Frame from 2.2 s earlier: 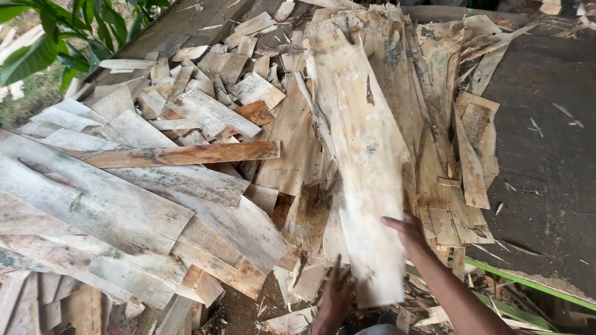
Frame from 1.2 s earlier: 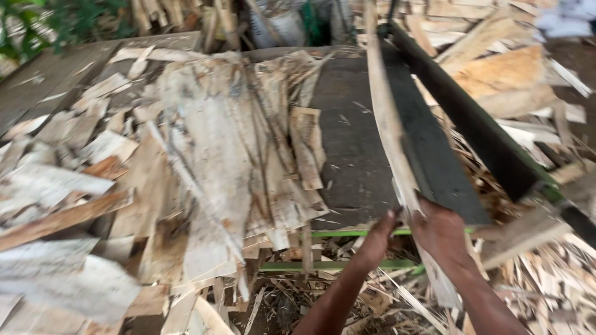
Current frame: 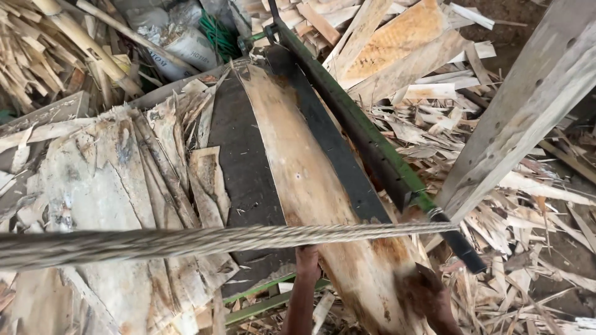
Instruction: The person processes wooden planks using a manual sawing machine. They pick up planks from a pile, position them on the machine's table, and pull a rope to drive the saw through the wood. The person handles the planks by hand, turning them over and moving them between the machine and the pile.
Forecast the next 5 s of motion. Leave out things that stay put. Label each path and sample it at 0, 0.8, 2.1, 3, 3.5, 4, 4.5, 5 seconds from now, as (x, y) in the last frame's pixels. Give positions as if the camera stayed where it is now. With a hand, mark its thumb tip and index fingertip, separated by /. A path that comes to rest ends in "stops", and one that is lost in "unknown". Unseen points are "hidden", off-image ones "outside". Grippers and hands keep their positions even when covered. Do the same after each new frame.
long pale wood veneer sheet: (315, 200) (342, 197) (346, 181) (341, 181) (331, 167) (330, 164) (326, 172) (309, 154)
green cutter blade lever with black handle: (368, 135) (386, 135) (374, 143) (366, 154) (368, 161) (382, 149) (387, 142) (385, 132)
braided rope: (233, 240) (267, 285) (422, 286) (392, 312) (406, 310) (448, 289) (412, 298) (289, 308)
left hand: (321, 238)/(317, 232) (362, 259)/(365, 256) (361, 229)/(364, 232) (356, 222)/(350, 219) (345, 210)/(345, 211) (346, 205)/(330, 203) (370, 233)/(339, 216) (338, 235)/(327, 224)
right hand: (412, 284)/(414, 268) (463, 251)/(459, 235) (451, 258)/(448, 233) (432, 270)/(437, 251) (435, 268)/(438, 249) (456, 261)/(460, 242) (460, 258)/(461, 242) (455, 256)/(457, 242)

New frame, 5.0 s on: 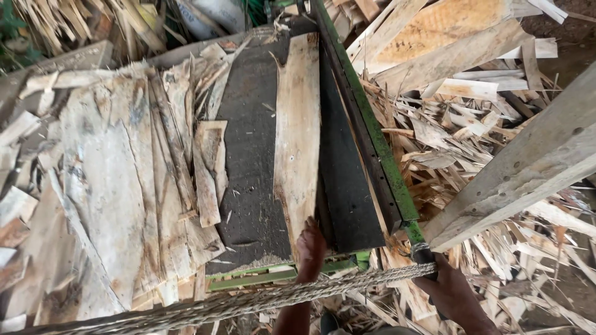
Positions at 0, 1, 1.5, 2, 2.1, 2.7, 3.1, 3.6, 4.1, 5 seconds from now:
long pale wood veneer sheet: (298, 144) (322, 172) (327, 175) (328, 176) (317, 172) (298, 190) (325, 183) (333, 174) (334, 172) (329, 168)
green cutter blade lever with black handle: (372, 135) (371, 144) (364, 142) (362, 140) (361, 143) (359, 146) (357, 150) (359, 150) (360, 155) (361, 160)
braided rope: (242, 300) (226, 304) (227, 307) (387, 310) (402, 308) (377, 320) (381, 320) (364, 327) (353, 331) (353, 334)
left hand: (316, 231)/(306, 218) (328, 258)/(314, 238) (327, 256)/(317, 232) (321, 263)/(314, 242) (312, 266)/(306, 245) (280, 305)/(275, 279) (328, 285)/(317, 262) (336, 263)/(325, 243) (336, 255)/(324, 238) (337, 246)/(323, 229)
right hand: (417, 278)/(426, 263) (418, 276)/(426, 257) (412, 273)/(419, 256) (422, 265)/(429, 254) (421, 268)/(430, 250) (414, 278)/(423, 261) (413, 277)/(421, 262) (412, 281)/(415, 266) (407, 277)/(412, 266) (400, 280)/(408, 266)

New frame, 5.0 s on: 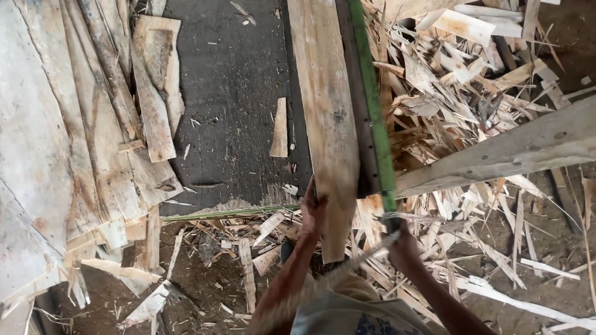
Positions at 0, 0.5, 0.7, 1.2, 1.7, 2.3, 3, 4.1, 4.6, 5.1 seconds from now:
long pale wood veneer sheet: (328, 107) (328, 101) (325, 107) (288, 111) (320, 136) (303, 118) (156, 167) (151, 191) (221, 258) outside
green cutter blade lever with black handle: (371, 102) (387, 89) (389, 91) (401, 109) (401, 109) (401, 109) (387, 105) (372, 97) hidden hidden
braided rope: (331, 279) (265, 282) (201, 265) (189, 229) (189, 229) (189, 229) (299, 289) (160, 308) outside outside
left hand: (325, 195)/(311, 175) (316, 177)/(313, 167) (311, 176)/(314, 171) (303, 193)/(303, 189) (307, 165)/(302, 160) (316, 155)/(308, 140) (224, 168)/(223, 166) (227, 196)/(229, 195) (268, 266)/(271, 260) outside/(60, 323)
right hand: (385, 234)/(395, 220) (406, 244)/(409, 231) (403, 246)/(406, 236) (405, 249)/(390, 234) (376, 276)/(373, 255) (423, 266)/(413, 248) (407, 263)/(406, 223) (418, 233)/(407, 225) unknown

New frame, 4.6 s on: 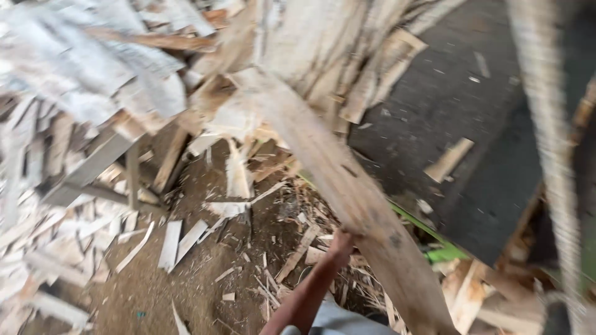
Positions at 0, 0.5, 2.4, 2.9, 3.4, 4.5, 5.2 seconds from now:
long pale wood veneer sheet: (345, 191) (254, 120) hidden (57, 24) stops
wide grey-white wood veneer sheet: (298, 37) (298, 37) (298, 37) (298, 37) (298, 37) (298, 37) (267, 63)
left hand: (361, 229)/(363, 229) (235, 151)/(250, 150) unknown

